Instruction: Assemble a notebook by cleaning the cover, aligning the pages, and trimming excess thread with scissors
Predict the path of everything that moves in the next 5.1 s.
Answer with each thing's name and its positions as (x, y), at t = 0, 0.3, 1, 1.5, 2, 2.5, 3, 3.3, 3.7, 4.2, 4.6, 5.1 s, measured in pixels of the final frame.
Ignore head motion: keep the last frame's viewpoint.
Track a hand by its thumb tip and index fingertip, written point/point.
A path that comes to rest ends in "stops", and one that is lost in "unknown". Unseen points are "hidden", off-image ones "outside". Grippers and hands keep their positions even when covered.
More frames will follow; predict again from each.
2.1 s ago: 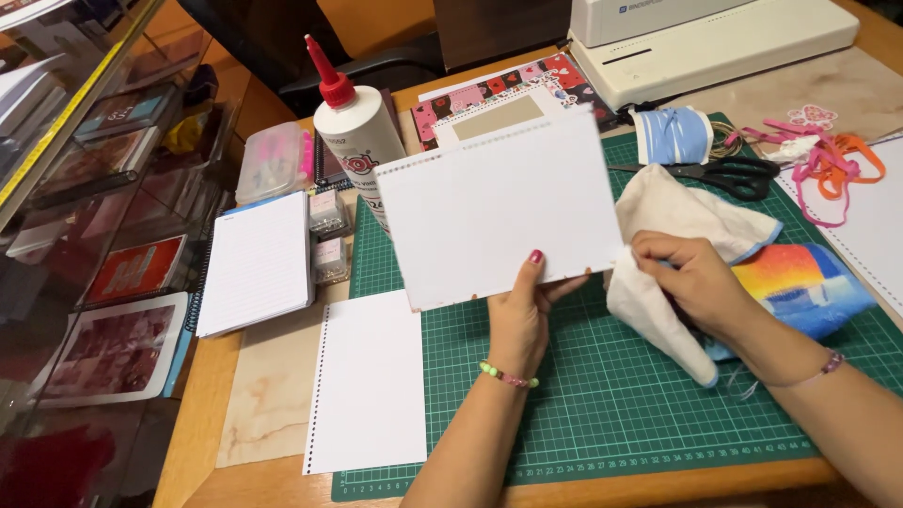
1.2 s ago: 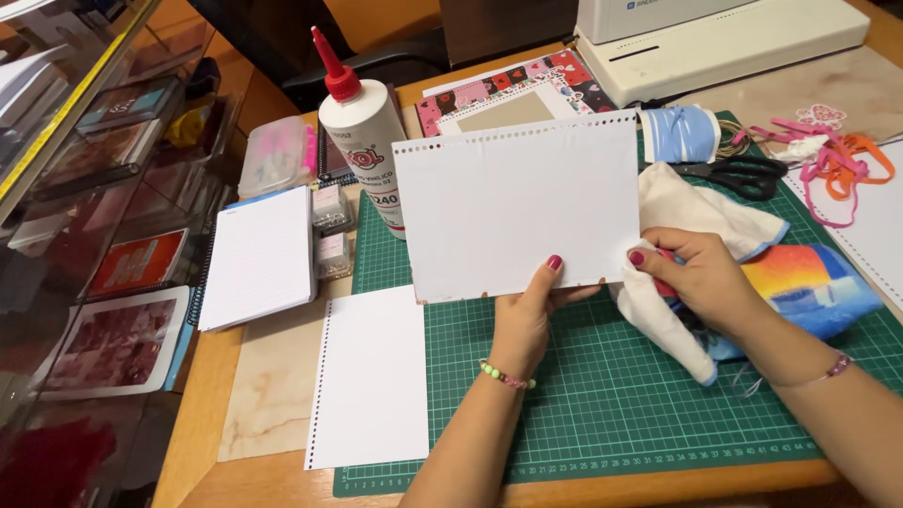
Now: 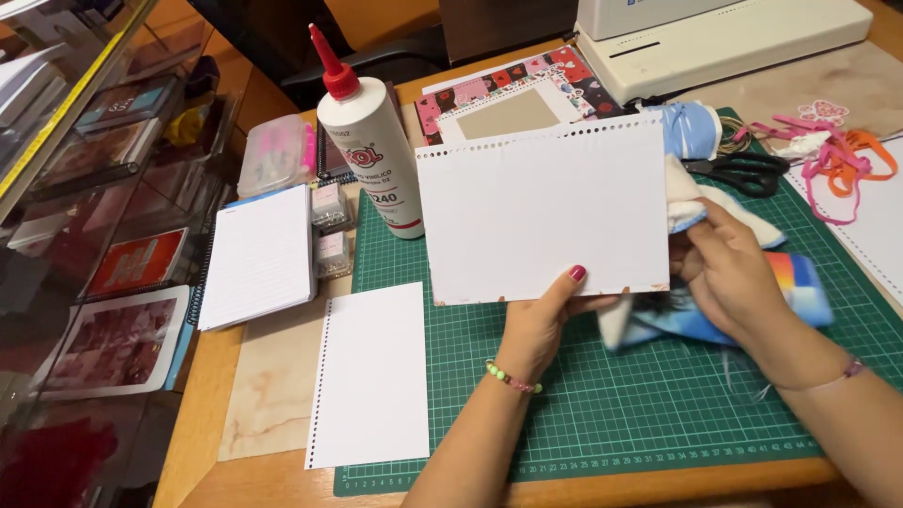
floral notebook cover with white lining: (546, 212) (538, 205) (510, 200) (542, 192) (518, 189) (534, 184) (515, 190) (578, 192) (583, 210) (629, 142) (640, 142) (607, 166)
colorful printed towel: (720, 275) (710, 269) (695, 256) (702, 264) (696, 257) (699, 264) (696, 253) (670, 301) stops
left hand: (580, 274)/(573, 241) (573, 267)/(554, 235) (545, 256)/(513, 229) (550, 260)/(525, 293) (530, 244)/(517, 250) (541, 251)/(525, 254) (519, 253)/(510, 218) (555, 261)/(517, 304) (546, 251)/(550, 262) (527, 251)/(551, 251) (548, 259)/(563, 268) (545, 255)/(542, 271)
right hand: (684, 216)/(669, 184) (661, 255)/(678, 240) (628, 278)/(630, 258) (644, 260)/(643, 241) (604, 295)/(609, 290) (612, 298)/(618, 294) (641, 289)/(622, 249) (736, 259)/(695, 176) (677, 238)/(674, 167) (698, 217)/(707, 151) (668, 236)/(685, 166) (641, 256)/(671, 173)

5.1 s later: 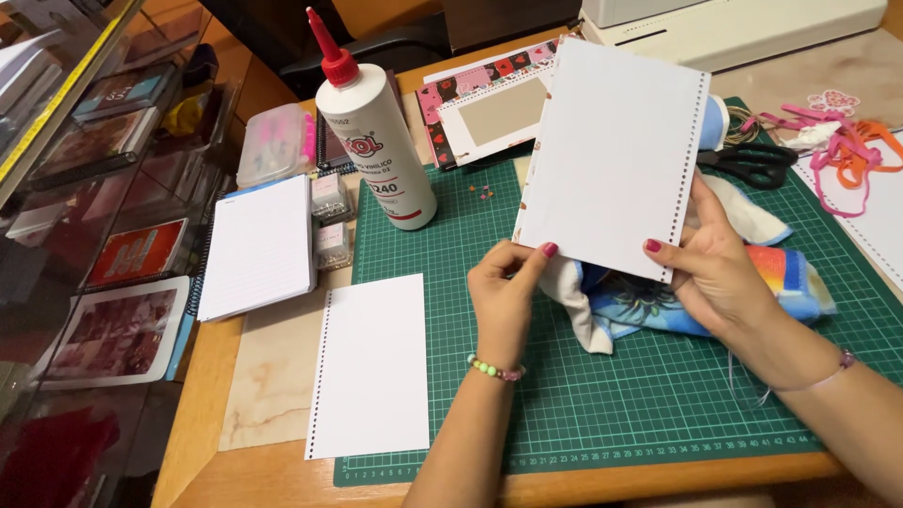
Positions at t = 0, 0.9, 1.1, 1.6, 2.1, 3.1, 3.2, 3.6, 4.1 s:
floral notebook cover with white lining: (615, 158) (622, 146) (618, 150) (682, 100) (573, 228) (578, 225) (576, 229) (581, 219) (573, 222)
left hand: (550, 249)/(547, 265) (482, 241)/(468, 207) (486, 229)/(512, 216) (488, 226)/(512, 232) (502, 243)/(511, 224) (490, 235)/(508, 223) (492, 231)/(516, 224) (443, 221)/(494, 219) (442, 223)/(496, 214)
right hand: (649, 251)/(681, 165) (657, 253)/(707, 153) (659, 255)/(710, 150) (706, 203)/(758, 150) (641, 291)/(623, 253) (611, 206)/(634, 113) (581, 228)/(607, 132) (497, 333)/(480, 243) (549, 259)/(548, 180)

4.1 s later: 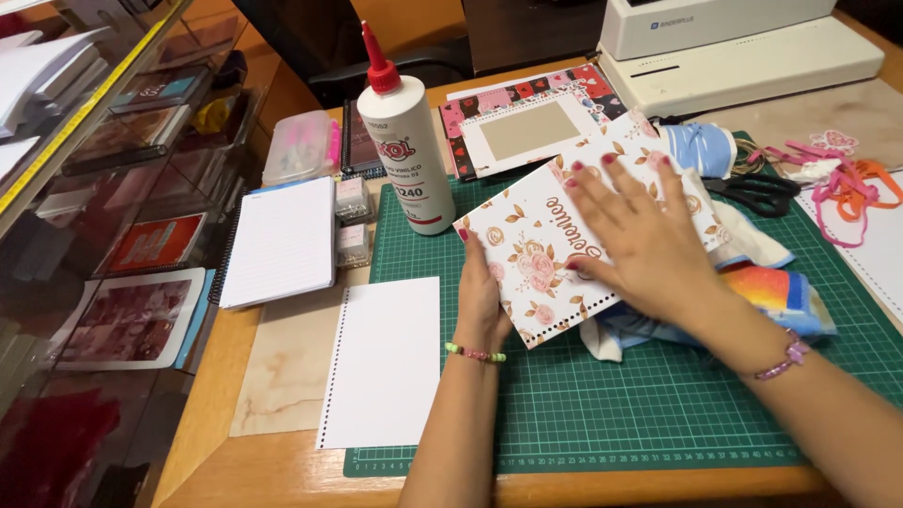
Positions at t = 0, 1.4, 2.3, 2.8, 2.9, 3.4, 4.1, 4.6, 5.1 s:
floral notebook cover with white lining: (588, 229) (573, 264) (498, 319) (452, 346) (429, 355) (296, 410) (276, 385) (257, 385) (257, 385)
colorful printed towel: (741, 282) (741, 282) (741, 282) (741, 282) (741, 282) (741, 282) (741, 282) (741, 282) (674, 271)
left hand: (464, 223)/(514, 219) (453, 225)/(509, 209) (465, 340)/(469, 312) (417, 374)/(421, 338) (390, 378)/(397, 345) (253, 413)/(248, 386) (268, 380)/(239, 362) (410, 362)/(389, 330) (612, 310)/(581, 252)
right hand: (564, 261)/(567, 188) (633, 340)/(617, 327) (546, 396)/(501, 377) (493, 430)/(451, 415) (476, 443)/(433, 428) (319, 507)/(295, 498) (295, 492)/(273, 457) (433, 396)/(419, 369) (622, 290)/(613, 262)

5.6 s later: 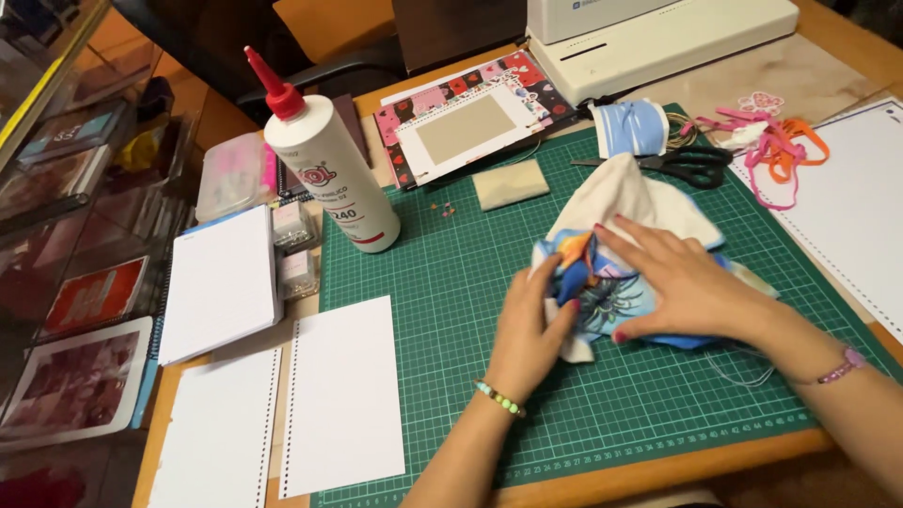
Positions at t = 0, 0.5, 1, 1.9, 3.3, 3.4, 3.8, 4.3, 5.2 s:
colorful printed towel: (642, 261) (649, 230) (734, 85) (733, 119) stops
notebook cover with exposed gray cardboard and elastic cord: (463, 130) (463, 130) (463, 130) (458, 124) (487, 173) (494, 181) (540, 221) (512, 207) (546, 269)
left hand: (572, 306)/(561, 258) (601, 327)/(574, 252) (567, 296)/(573, 331) (531, 290)/(522, 299) (491, 261)/(504, 260) (490, 261)/(501, 250) (478, 255)/(504, 254) (462, 263)/(475, 251) (466, 270)/(455, 249)
right hand: (616, 342)/(596, 230) (640, 264)/(622, 221) (756, 115)/(720, 79) (514, 164)/(498, 147) (514, 209)/(493, 187) (524, 218)/(501, 195) (536, 272)/(516, 251) (598, 216)/(600, 164) (609, 219)/(590, 200)

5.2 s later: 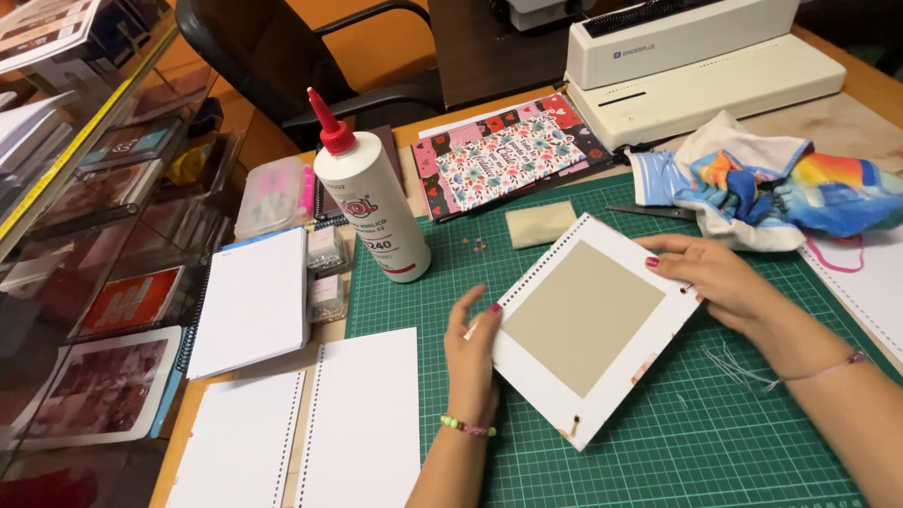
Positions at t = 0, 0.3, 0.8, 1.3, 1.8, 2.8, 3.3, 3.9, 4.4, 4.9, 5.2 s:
notebook cover with exposed gray cardboard and elastic cord: (583, 319) (605, 343) (579, 375) (579, 375) (579, 375) (579, 375) (581, 384) (573, 381) (563, 366) stops
black-handled scissors: (660, 213) (660, 213) (660, 213) (668, 220) (662, 240) (669, 213) (695, 247) (731, 291) (687, 288) (651, 286) (650, 284)
left hand: (499, 312)/(488, 289) (531, 328)/(537, 312) (522, 334)/(514, 307) (519, 338)/(519, 310) (515, 334)/(511, 313) (609, 318)/(609, 301) (644, 310)/(639, 296) (621, 296)/(620, 305) (595, 275)/(594, 286) (613, 272)/(612, 285) (607, 271)/(608, 283)
right hand: (647, 271)/(627, 250) (646, 273)/(628, 256) (686, 240)/(678, 223) (701, 236)/(701, 235) (694, 254)/(685, 237) (675, 271)/(664, 255) (709, 294)/(713, 248) (771, 343)/(765, 287) (739, 315)/(720, 283) (702, 321)/(690, 284) (708, 303)/(695, 289)

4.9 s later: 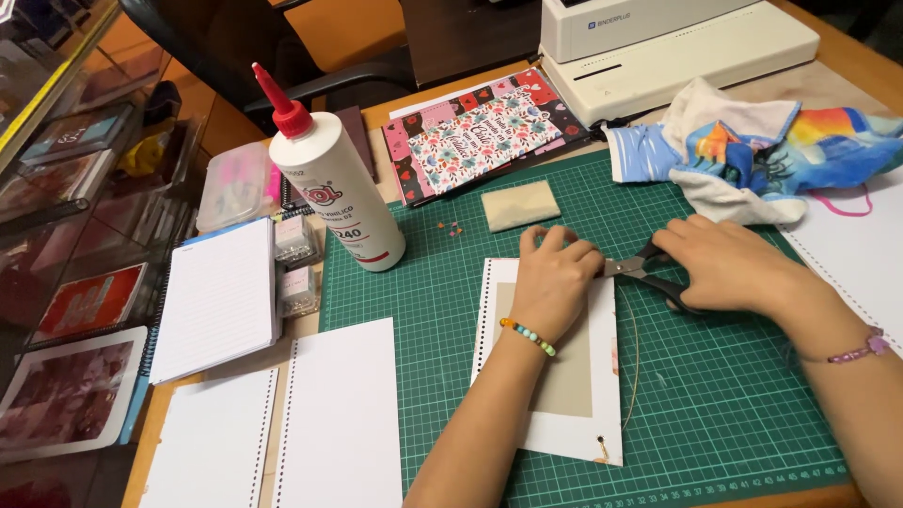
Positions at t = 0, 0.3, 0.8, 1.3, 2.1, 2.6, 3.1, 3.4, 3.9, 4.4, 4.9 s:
black-handled scissors: (631, 267) (629, 264) (629, 262) (653, 227) (648, 216) (605, 222) (574, 230) (573, 232) (574, 233) (603, 228) (605, 219)
left hand: (592, 254)/(591, 266) (586, 253)/(587, 265) (584, 253)/(588, 265) (546, 230)/(550, 237) (485, 250)/(490, 224) (565, 288)/(559, 272) (569, 288)/(564, 264) (567, 287)/(563, 264) (576, 284)/(575, 263) (577, 276)/(576, 257) (579, 273)/(577, 256)
right hand: (682, 299)/(669, 262) (687, 281)/(674, 267) (682, 274)/(666, 257) (675, 264)/(694, 249) (654, 263)/(683, 246) (606, 268)/(631, 242) (591, 280)/(603, 248) (591, 281)/(602, 250) (597, 283)/(602, 247) (591, 274)/(599, 242) (589, 266)/(600, 246)

